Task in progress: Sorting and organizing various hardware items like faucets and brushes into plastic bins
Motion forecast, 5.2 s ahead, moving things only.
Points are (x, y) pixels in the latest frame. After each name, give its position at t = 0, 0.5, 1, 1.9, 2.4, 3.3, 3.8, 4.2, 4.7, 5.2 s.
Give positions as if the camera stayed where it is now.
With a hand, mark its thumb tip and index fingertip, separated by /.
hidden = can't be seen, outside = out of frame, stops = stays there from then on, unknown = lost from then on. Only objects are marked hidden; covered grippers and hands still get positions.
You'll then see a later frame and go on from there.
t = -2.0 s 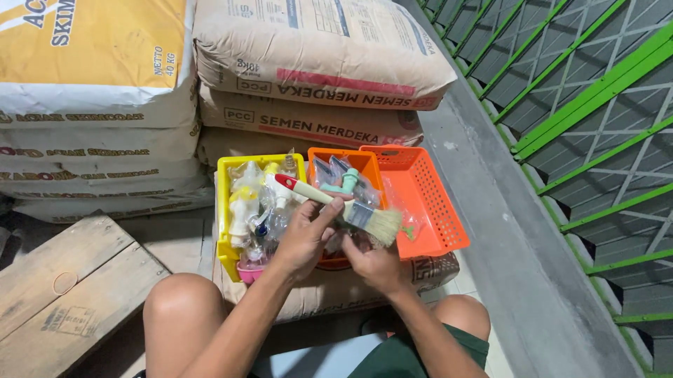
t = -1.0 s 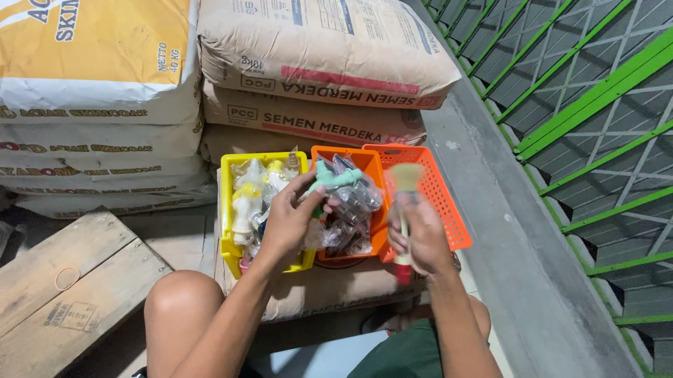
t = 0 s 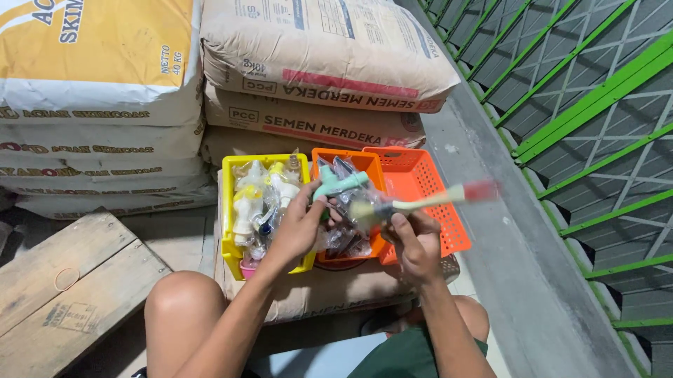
paintbrush with red-tipped cream handle: (423, 204) (405, 221) (429, 205) (423, 205) (426, 210) (431, 220) (438, 221) (444, 222) (452, 223) (416, 225)
mint green plastic faucet: (334, 186) (352, 193) (347, 192) (357, 219) (352, 200) (353, 208) (340, 200) (338, 202) (338, 196) (339, 207)
left hand: (319, 201)/(318, 184) (332, 203)/(340, 181) (335, 203)/(343, 183) (350, 204)/(355, 209) (344, 205)/(348, 199) (347, 209)/(356, 201) (342, 203)/(346, 192) (341, 202)/(346, 192) (335, 207)/(341, 187) (344, 216)/(343, 197)
right hand: (393, 214)/(386, 216) (374, 218)/(381, 219) (404, 196)/(406, 198) (407, 207)/(396, 214) (401, 207)/(396, 212) (406, 208)/(403, 195) unknown

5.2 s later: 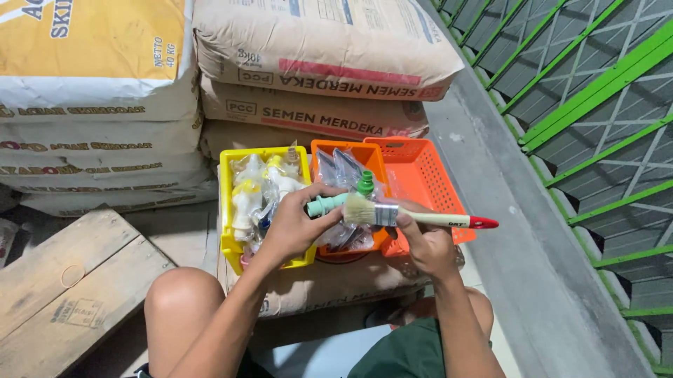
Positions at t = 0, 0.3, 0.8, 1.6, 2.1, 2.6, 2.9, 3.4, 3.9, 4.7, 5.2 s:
paintbrush with red-tipped cream handle: (419, 218) (417, 221) (425, 214) (417, 218) (427, 210) (413, 217) (407, 225) (412, 236) (416, 221) (416, 231) (429, 219)
mint green plastic faucet: (339, 201) (333, 195) (327, 193) (330, 191) (349, 198) (341, 191) (337, 199) (341, 205) (342, 211) (329, 185) (332, 191)
left hand: (344, 210)/(343, 190) (344, 199)/(345, 190) (319, 177)/(327, 171) (342, 197)/(341, 180) (346, 208)/(346, 187) (335, 191)/(331, 184) (326, 184)/(345, 190) (327, 188)/(339, 195) (329, 187)/(339, 193) (325, 182)/(333, 173) (322, 182)/(337, 178)
right hand: (401, 213)/(391, 197) (401, 213)/(390, 195) (409, 207)/(399, 188) (401, 206)/(394, 188) (410, 200)/(398, 197) (401, 213)/(383, 197) (392, 216)/(379, 200) (390, 224)/(377, 210) (404, 216)/(390, 205) (402, 220)/(402, 195) (422, 212)/(415, 192)

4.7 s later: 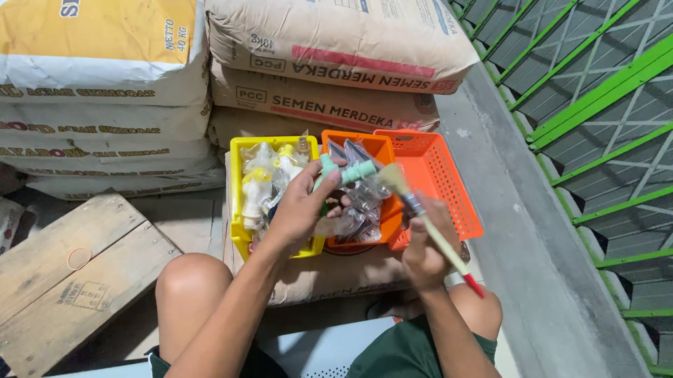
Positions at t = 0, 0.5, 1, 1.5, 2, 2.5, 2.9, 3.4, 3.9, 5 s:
paintbrush with red-tipped cream handle: (428, 226) (440, 214) (428, 217) (431, 210) (437, 210) (440, 204) (441, 204) (438, 210) (417, 224) (439, 213)
mint green plastic faucet: (340, 176) (343, 183) (350, 189) (347, 188) (352, 190) (354, 193) (355, 197) (356, 196) (351, 189) (361, 198)
left hand: (336, 173)/(344, 165) (333, 174)/(348, 170) (355, 198)/(354, 177) (353, 197)/(348, 176) (355, 199)/(353, 180) (354, 202)/(355, 181) (353, 207)/(357, 186) (356, 208)/(357, 188) (347, 184)/(352, 189) (354, 202)/(360, 188)
right hand: (414, 214)/(415, 189) (433, 207)/(427, 186) (413, 202)/(407, 186) (420, 200)/(408, 184) (427, 199)/(414, 180) (431, 195)/(415, 182) (429, 195)/(415, 189) (424, 198)/(406, 206) (403, 220)/(398, 197) (431, 203)/(420, 186)

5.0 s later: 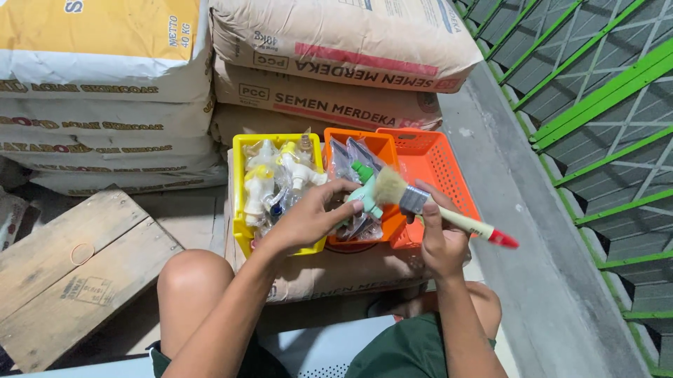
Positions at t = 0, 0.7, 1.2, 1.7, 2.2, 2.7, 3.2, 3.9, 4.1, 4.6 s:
paintbrush with red-tipped cream handle: (442, 211) (443, 211) (447, 211) (429, 217) (424, 217) (424, 212) (423, 218) (435, 213) stops
mint green plastic faucet: (364, 195) (361, 203) (344, 191) (345, 189) (337, 181) (352, 182) (350, 209) (360, 194) (359, 193) (364, 209)
left hand: (357, 199)/(363, 186) (344, 190)/(361, 197) (347, 198)/(346, 186) (357, 196)/(359, 175) (352, 188)/(351, 174) (348, 194)/(347, 177) (348, 179)/(355, 202) (367, 218)/(369, 197) (357, 197)/(371, 192) (359, 202)/(362, 219)
right hand: (434, 201)/(423, 184) (432, 200)/(414, 191) (439, 202)/(422, 187) (417, 203)/(411, 178) (410, 205)/(402, 182) (423, 204)/(415, 178) (407, 211)/(399, 188) (425, 208)/(414, 190) (425, 211)/(411, 191) (428, 213)/(407, 202)

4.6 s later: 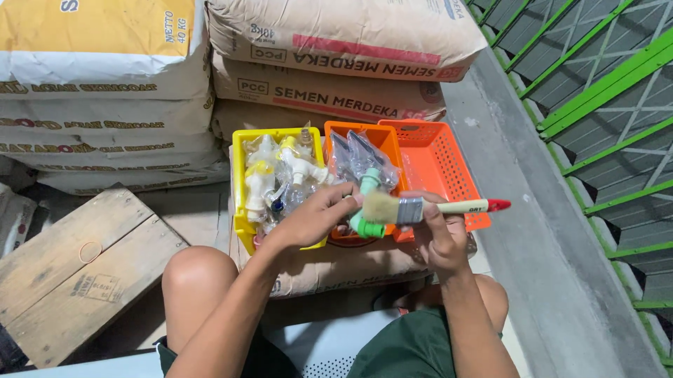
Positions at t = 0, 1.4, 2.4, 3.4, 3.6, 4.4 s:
paintbrush with red-tipped cream handle: (436, 208) (351, 192) (327, 169) (332, 167) (340, 176) (341, 175)
mint green plastic faucet: (365, 204) (370, 188) (398, 203) (402, 192) (402, 182) (391, 175)
left hand: (360, 197)/(363, 214) (377, 193)/(377, 187) (328, 159)/(328, 143) (345, 171)/(341, 163) (351, 179)/(349, 169) (348, 176)/(345, 167)
right hand: (431, 206)/(409, 195) (369, 227)/(367, 208) (414, 193)/(396, 204) (425, 189)/(407, 201) (428, 187)/(408, 200) (404, 195)/(411, 172)

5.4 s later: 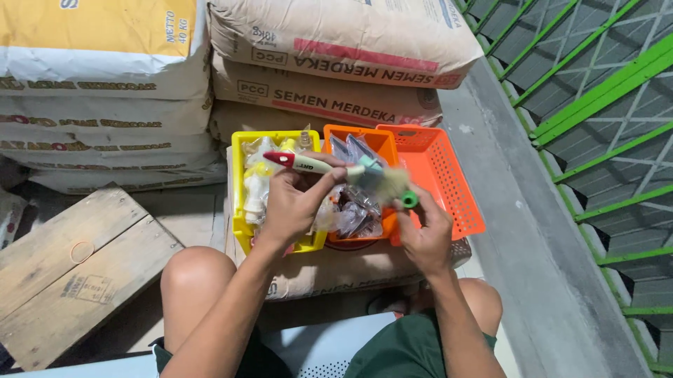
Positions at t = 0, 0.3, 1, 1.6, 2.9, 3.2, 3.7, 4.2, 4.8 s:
paintbrush with red-tipped cream handle: (336, 171) (296, 150) (322, 164) (338, 178) (322, 162) (323, 165) (320, 160) stops
mint green plastic faucet: (391, 185) (403, 187) (413, 190) (407, 194) (396, 193) (398, 198) (398, 190) stops
left hand: (340, 173)/(338, 163) (311, 152)/(307, 145) (326, 167)/(330, 159) (343, 183)/(346, 171) (325, 158)/(333, 156) (327, 160)/(335, 157) (326, 160)/(332, 156) (325, 158)/(332, 154) (318, 157)/(327, 153)
right hand: (400, 203)/(400, 185) (428, 195)/(413, 183) (439, 190)/(424, 188) (433, 193)/(417, 193) (416, 206)/(418, 199) (418, 208)/(420, 201) (416, 203)/(416, 198) stops

